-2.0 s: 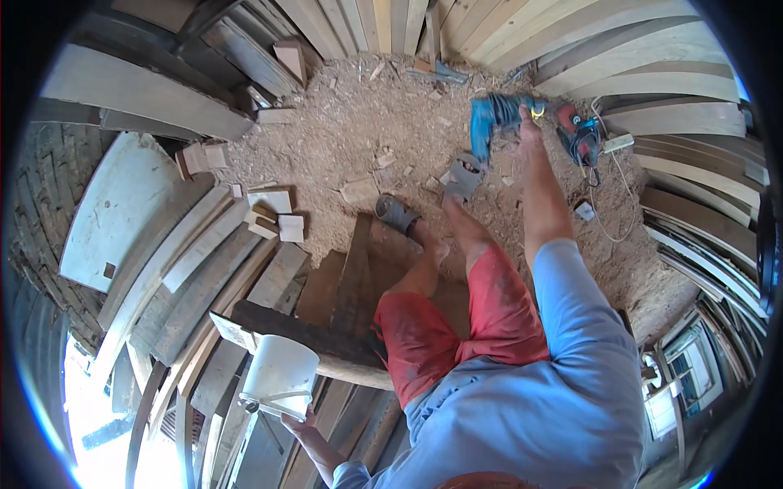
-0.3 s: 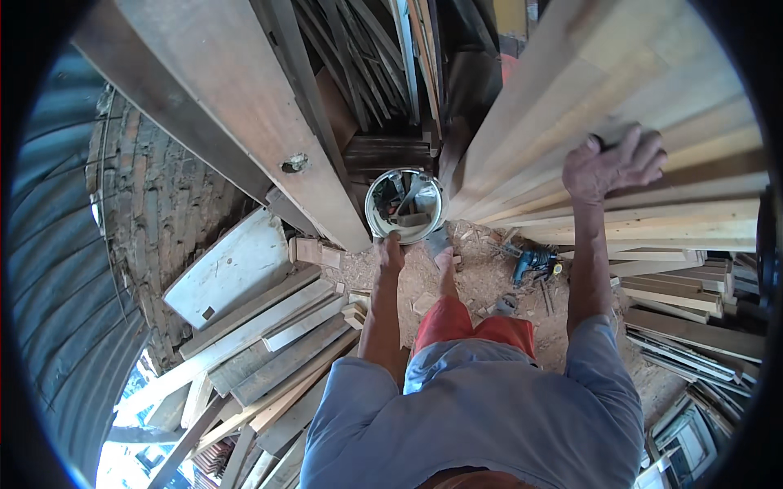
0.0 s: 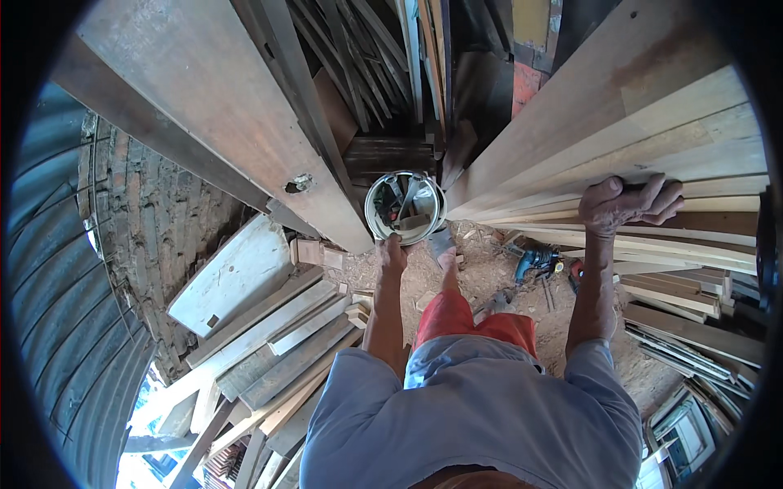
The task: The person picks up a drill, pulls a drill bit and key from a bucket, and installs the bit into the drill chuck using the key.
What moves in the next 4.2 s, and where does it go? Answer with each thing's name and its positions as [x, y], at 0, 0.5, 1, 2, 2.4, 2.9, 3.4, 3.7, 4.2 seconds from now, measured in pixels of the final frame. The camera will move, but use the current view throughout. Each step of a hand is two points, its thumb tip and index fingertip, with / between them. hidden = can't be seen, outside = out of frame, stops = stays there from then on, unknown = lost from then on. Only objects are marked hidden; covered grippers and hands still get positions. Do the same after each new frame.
white plastic tool bucket: [405, 208] [417, 203] [444, 242] [484, 310] [451, 316] [432, 366] [400, 411] [396, 432] [387, 456]
long dark drill bits: hidden hidden hidden hidden hidden hidden [403, 399] [397, 401] [390, 407]
wooden mallet: [414, 222] [422, 218] [447, 259] [479, 324] [459, 353] [435, 383] [415, 408] [409, 428] [397, 451]
small knotted clear plastic bag: hidden hidden hidden hidden hidden hidden [409, 387] [399, 411] [387, 436]
left hand: [398, 236]/[393, 218] [404, 232]/[402, 216] [426, 266]/[422, 246] [465, 322]/[448, 296] [456, 321]/[429, 301] [447, 363]/[420, 349] [422, 403]/[408, 396] [419, 423]/[410, 417] [397, 441]/[387, 442]
right hand: [619, 178]/[662, 168] [618, 184]/[662, 175] [561, 231]/[570, 207] [491, 320]/[492, 310] [448, 313]/[442, 300] [429, 345]/[420, 337] [414, 399]/[417, 392] [405, 402]/[407, 395] [396, 409]/[399, 402]

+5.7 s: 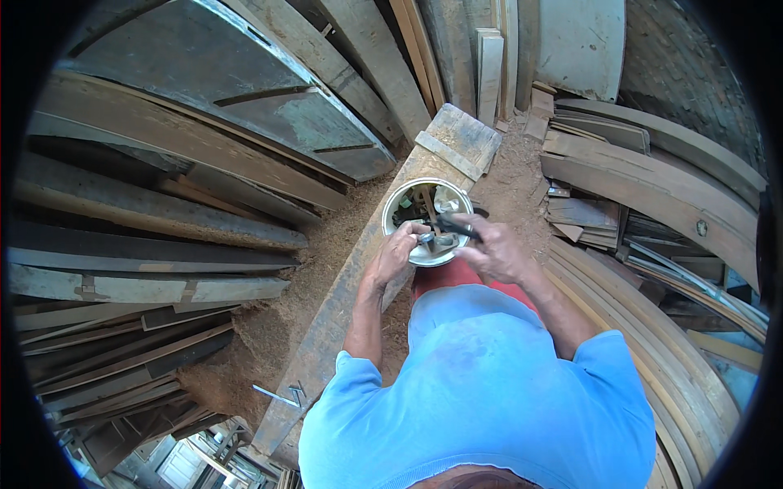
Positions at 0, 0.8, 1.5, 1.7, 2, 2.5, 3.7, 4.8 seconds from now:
long dark drill bits: [458, 227] [494, 205] [502, 197] [505, 192] [493, 192] [487, 199] [498, 192] [488, 187]
wooden mallet: [440, 240] [440, 240] [425, 231] [405, 216] [399, 220] [434, 244] stops
small knotted clear plastic bag: [448, 202] [448, 202] [448, 202] [448, 202] [448, 202] [448, 202] [374, 271] [372, 265]
left hand: [413, 240]/[425, 232] [424, 231]/[411, 202] [399, 226]/[403, 208] [365, 202]/[374, 187] [362, 197]/[377, 185] [420, 250]/[433, 243] [346, 248]/[350, 260] [440, 198]/[424, 190]
right hand: [461, 249]/[458, 224] [495, 219]/[496, 213] [500, 211]/[495, 208] [499, 206]/[496, 207] [488, 206]/[486, 204] [486, 212]/[486, 214] [497, 205]/[493, 203] [487, 201]/[483, 199]

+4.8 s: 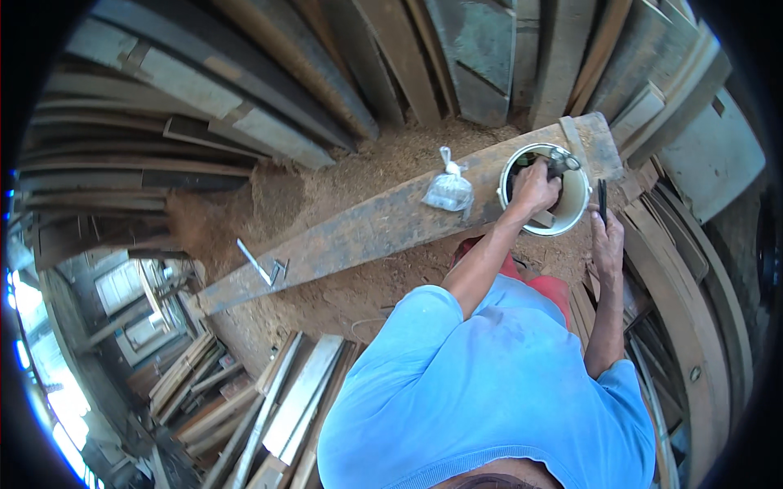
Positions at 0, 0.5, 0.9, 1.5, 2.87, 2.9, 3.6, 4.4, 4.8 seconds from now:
long dark drill bits: [602, 203] [607, 189] [588, 204] [564, 200] hidden hidden hidden hidden hidden
small knotted clear plastic bag: [448, 188] [448, 188] [448, 188] [456, 187] [452, 183] [450, 180] [530, 174] [534, 176] [536, 178]
left hand: [557, 180]/[546, 164] [548, 177]/[544, 156] [504, 142]/[510, 130] [460, 210]/[459, 175] [455, 201]/[454, 173] [454, 200]/[453, 172] [533, 204]/[536, 157] [506, 180]/[505, 159] [512, 192]/[509, 169]
right hand: [595, 213]/[590, 208] [611, 207]/[611, 192] [601, 228]/[598, 213] [589, 224]/[588, 225] [583, 208]/[582, 198] [586, 207]/[585, 196] [565, 210]/[565, 203] [513, 177]/[517, 170] [599, 206]/[594, 190]

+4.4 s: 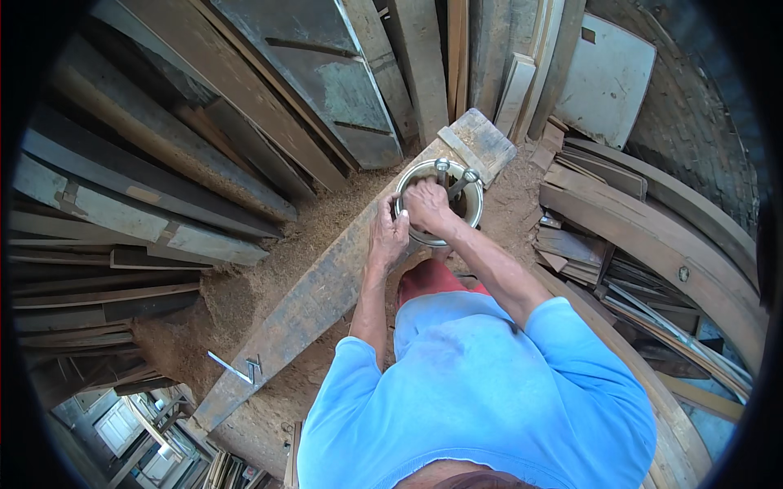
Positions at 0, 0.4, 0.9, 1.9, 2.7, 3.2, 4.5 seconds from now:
small knotted clear plastic bag: [421, 197] [425, 197] [416, 181] [424, 190] [419, 185] [420, 185] [416, 192]
left hand: [403, 212]/[396, 193] [410, 219]/[398, 201] [429, 202]/[427, 201] [424, 206]/[413, 184] [424, 211]/[424, 198] [427, 211]/[426, 199] [393, 230]/[389, 221]
right hand: [412, 205]/[414, 198] [494, 191]/[484, 181] [530, 267]/[529, 257] [461, 201]/[455, 190] [452, 204]/[452, 190] [443, 193]/[451, 193] [422, 221]/[426, 211]

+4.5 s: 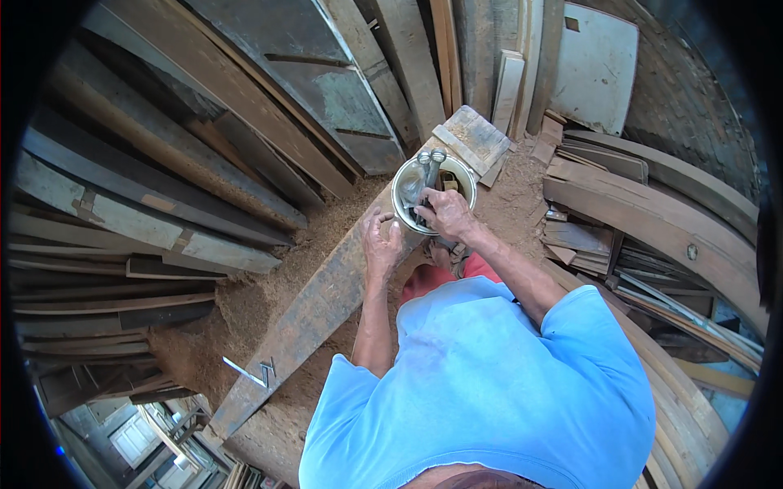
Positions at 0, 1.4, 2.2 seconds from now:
left hand: [394, 225]/[389, 217] [393, 279]/[378, 273] [293, 359]/[279, 357]
right hand: [420, 213]/[424, 205] [448, 202]/[434, 195] [339, 310]/[336, 303]

